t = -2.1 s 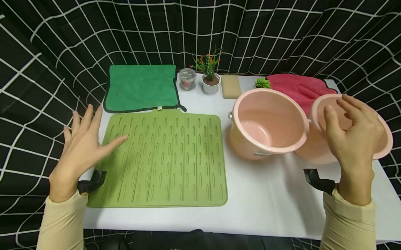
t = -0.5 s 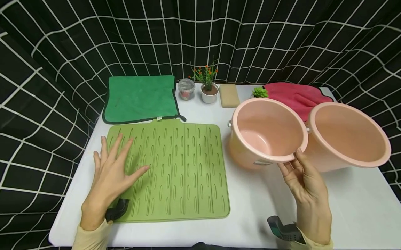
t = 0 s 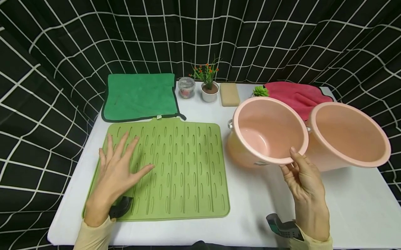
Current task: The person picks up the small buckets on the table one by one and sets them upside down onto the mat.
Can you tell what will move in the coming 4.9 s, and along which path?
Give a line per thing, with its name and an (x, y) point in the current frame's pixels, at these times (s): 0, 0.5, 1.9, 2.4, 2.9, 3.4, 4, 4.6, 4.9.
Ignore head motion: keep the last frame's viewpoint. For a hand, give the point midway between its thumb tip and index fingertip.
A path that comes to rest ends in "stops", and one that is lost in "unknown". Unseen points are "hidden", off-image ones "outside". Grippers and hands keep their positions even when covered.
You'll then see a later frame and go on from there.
small pink plastic bucket: hidden (255, 125) (189, 139) (180, 142) (181, 142) (167, 138) (143, 128) (118, 133) (105, 138)
left hand: (150, 152) (162, 147) (154, 153) (149, 165) (155, 159) (139, 152) (118, 142) (90, 146) (79, 150)

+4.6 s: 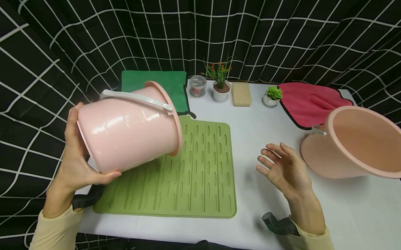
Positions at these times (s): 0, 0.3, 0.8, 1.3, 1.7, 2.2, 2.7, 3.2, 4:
small pink plastic bucket: (130, 129) (118, 134) (106, 141) (108, 149) (116, 150) (128, 150) (137, 149) stops
left hand: (104, 141) (94, 145) (79, 149) (93, 156) (104, 154) (121, 148) (136, 143) (147, 143) (153, 149)

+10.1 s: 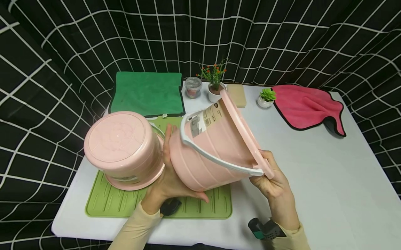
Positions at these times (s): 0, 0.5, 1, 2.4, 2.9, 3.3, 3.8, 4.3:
small pink plastic bucket: (216, 146) (216, 146) (217, 140) (208, 143) (204, 151) (202, 157) (202, 153) (204, 150)
left hand: (195, 170) (197, 174) (198, 168) (204, 155) (206, 158) (210, 159) (220, 153) (229, 145)

